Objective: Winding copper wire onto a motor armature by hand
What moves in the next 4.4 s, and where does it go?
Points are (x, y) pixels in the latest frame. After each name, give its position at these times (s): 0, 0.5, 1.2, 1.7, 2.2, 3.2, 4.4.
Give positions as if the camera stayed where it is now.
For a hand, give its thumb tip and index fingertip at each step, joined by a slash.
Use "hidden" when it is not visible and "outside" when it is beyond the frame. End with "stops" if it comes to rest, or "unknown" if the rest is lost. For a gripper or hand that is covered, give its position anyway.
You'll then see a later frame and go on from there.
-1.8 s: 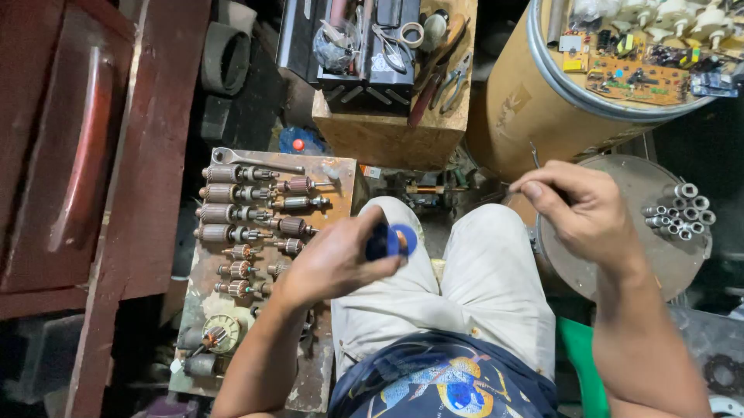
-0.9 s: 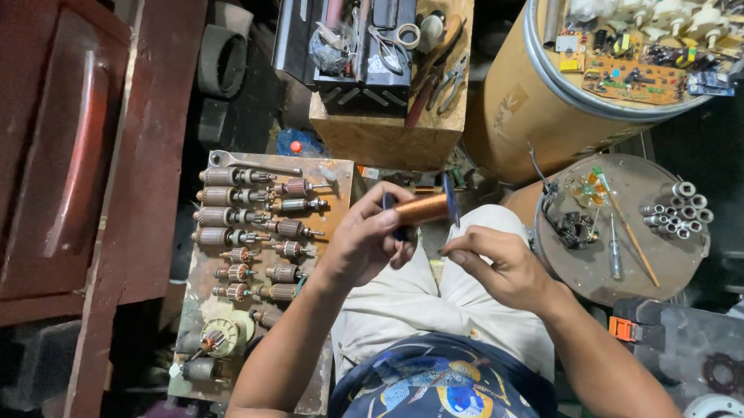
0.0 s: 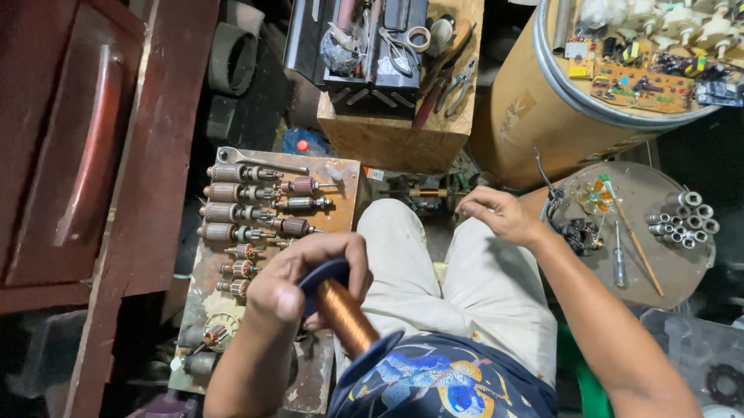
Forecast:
blue spool of copper wire: (345, 319) (348, 228) (380, 257) (358, 138) (399, 200) (420, 263) (428, 287)
left hand: (293, 314)/(360, 295) (361, 245)/(336, 225) (356, 256)/(377, 241) (323, 135)/(356, 149) (407, 227)/(393, 195) (397, 254)/(422, 244) (419, 290)/(436, 259)
right hand: (466, 204)/(460, 211) (586, 155)/(576, 159) (579, 161)/(566, 167) (488, 240)/(475, 246) (525, 200)/(514, 207) (476, 215)/(465, 218) (468, 214)/(459, 213)

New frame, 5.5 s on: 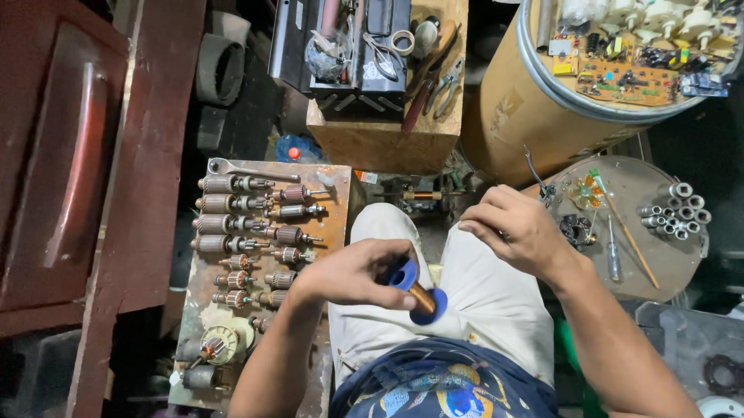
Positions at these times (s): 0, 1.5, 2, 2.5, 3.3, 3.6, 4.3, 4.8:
blue spool of copper wire: (417, 294) (407, 199) (400, 205) (390, 304) (400, 286) (419, 272) (398, 249) (421, 267)
left hand: (413, 304)/(413, 276) (398, 221)/(392, 196) (409, 225)/(387, 199) (360, 303)/(393, 277) (364, 277)/(402, 266) (429, 302)/(412, 258) (411, 268)/(389, 251) (426, 288)/(410, 264)
right hand: (463, 219)/(461, 217) (449, 268)/(435, 264) (443, 261)/(429, 254) (475, 231)/(464, 235) (474, 328)/(458, 330) (469, 302)/(460, 297) (457, 330)/(446, 308) (461, 329)/(451, 311)

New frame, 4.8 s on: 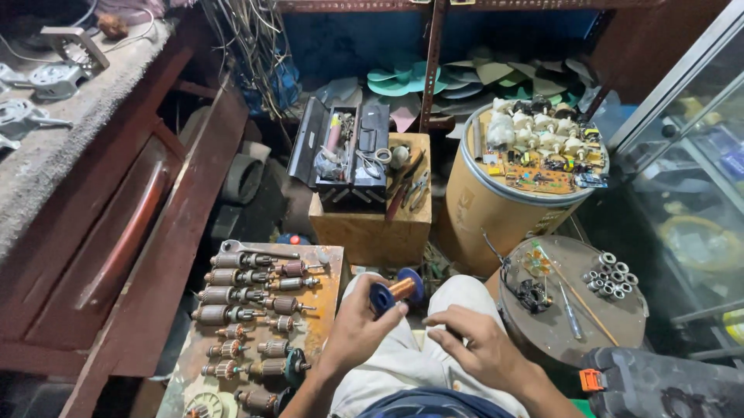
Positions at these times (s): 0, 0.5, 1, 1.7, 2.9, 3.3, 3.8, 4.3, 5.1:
blue spool of copper wire: (399, 290) (396, 304) (396, 326) (404, 278) (409, 331) (400, 281) (392, 279) (392, 279) (399, 304)
left hand: (403, 307)/(390, 290) (403, 319)/(383, 308) (406, 339)/(387, 323) (401, 293)/(393, 278) (389, 330)/(404, 321) (396, 295)/(389, 281) (395, 293)/(385, 281) (401, 291)/(386, 284) (378, 296)/(398, 295)
right hand: (432, 333)/(424, 324) (433, 319)/(442, 322) (436, 304)/(454, 307) (428, 330)/(415, 330) (428, 321)/(418, 325) (428, 334)/(410, 330) (428, 335)/(412, 324) (431, 318)/(422, 316) (428, 293)/(420, 291)

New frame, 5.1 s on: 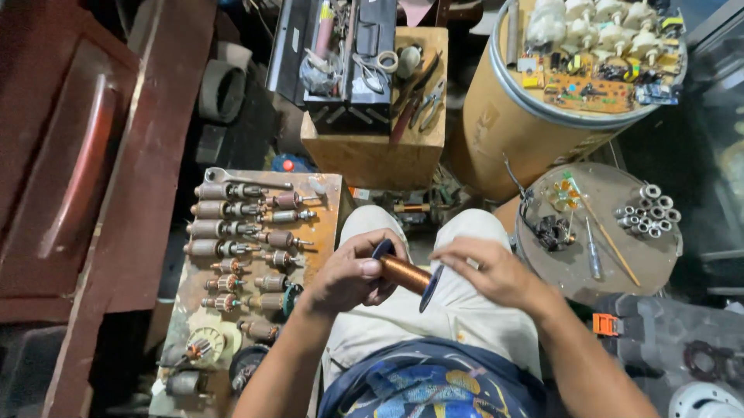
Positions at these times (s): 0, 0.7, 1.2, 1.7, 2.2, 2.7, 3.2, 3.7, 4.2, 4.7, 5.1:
blue spool of copper wire: (406, 274) (413, 259) (403, 322) (393, 258) (411, 291) (410, 279) (410, 243) (411, 260) (400, 242) (411, 253) (396, 225)
left hand: (379, 267)/(405, 260) (415, 284)/(404, 251) (395, 325)/(406, 301) (364, 240)/(395, 244) (385, 283)/(411, 274) (384, 276)/(406, 259) (389, 249)/(399, 233) (387, 256)/(403, 243) (375, 240)/(392, 234) (391, 259)/(400, 241) (401, 245)/(384, 223)
right hand: (442, 256)/(432, 252) (459, 241)/(456, 238) (459, 225)/(457, 226) (443, 259)/(432, 264) (436, 263)/(424, 262) (437, 271)/(420, 267) (431, 283)/(425, 285) (429, 281)/(415, 274) (432, 279)/(417, 277) (429, 281)/(415, 279) (439, 269)/(427, 265)

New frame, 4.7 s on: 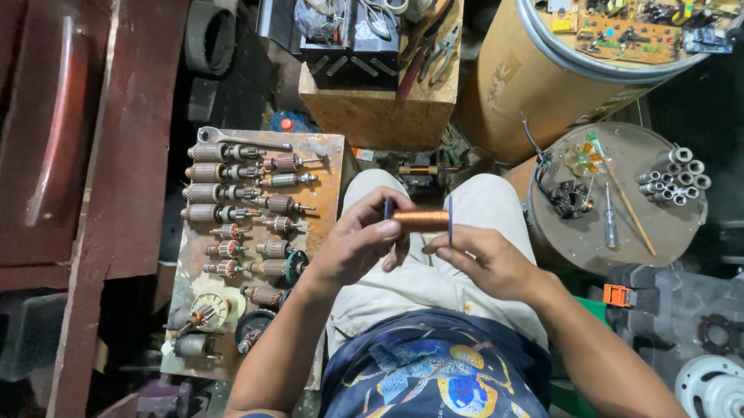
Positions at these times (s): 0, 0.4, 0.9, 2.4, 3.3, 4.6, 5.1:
blue spool of copper wire: (420, 221) (403, 189) (388, 185) (402, 254) (407, 224) (402, 221) (406, 241)
left hand: (398, 228)/(408, 207) (409, 211)/(390, 187) (399, 206)/(378, 182) (405, 266)/(396, 247) (377, 216)/(403, 208) (411, 242)/(391, 216) (409, 260)/(398, 234)
right hand: (439, 249)/(423, 247) (450, 237)/(437, 232) (460, 228)/(451, 224) (473, 181)/(485, 187) (450, 234)/(433, 232) (472, 198)/(471, 200) (468, 192)/(474, 192)

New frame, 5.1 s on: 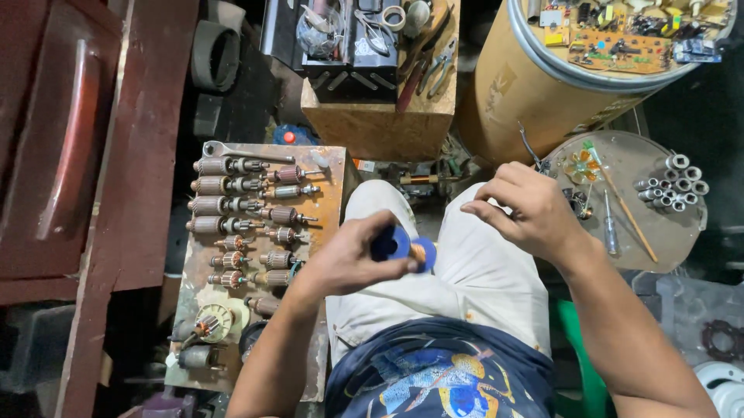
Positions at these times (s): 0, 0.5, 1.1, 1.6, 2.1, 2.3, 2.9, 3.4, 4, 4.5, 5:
blue spool of copper wire: (407, 250) (412, 267) (405, 256) (413, 292) (402, 280) (395, 215) (383, 188) (387, 200) (393, 193) (387, 191) (392, 197)
left hand: (410, 268)/(399, 243) (407, 274)/(407, 255) (410, 274)/(399, 249) (403, 302)/(408, 273) (377, 269)/(405, 256) (409, 236)/(386, 213) (395, 204)/(372, 187) (396, 217)/(376, 198) (388, 209)/(380, 191) (397, 207)/(375, 188) (401, 220)/(381, 194)
right hand: (466, 201)/(472, 201) (468, 192)/(463, 191) (466, 202)/(467, 200) (463, 205)/(464, 199) (459, 215)/(449, 209) (468, 223)/(467, 223) (451, 249)/(445, 242) (466, 230)/(461, 229) (445, 256)/(431, 248) (451, 244)/(444, 237) (453, 233)/(448, 228)

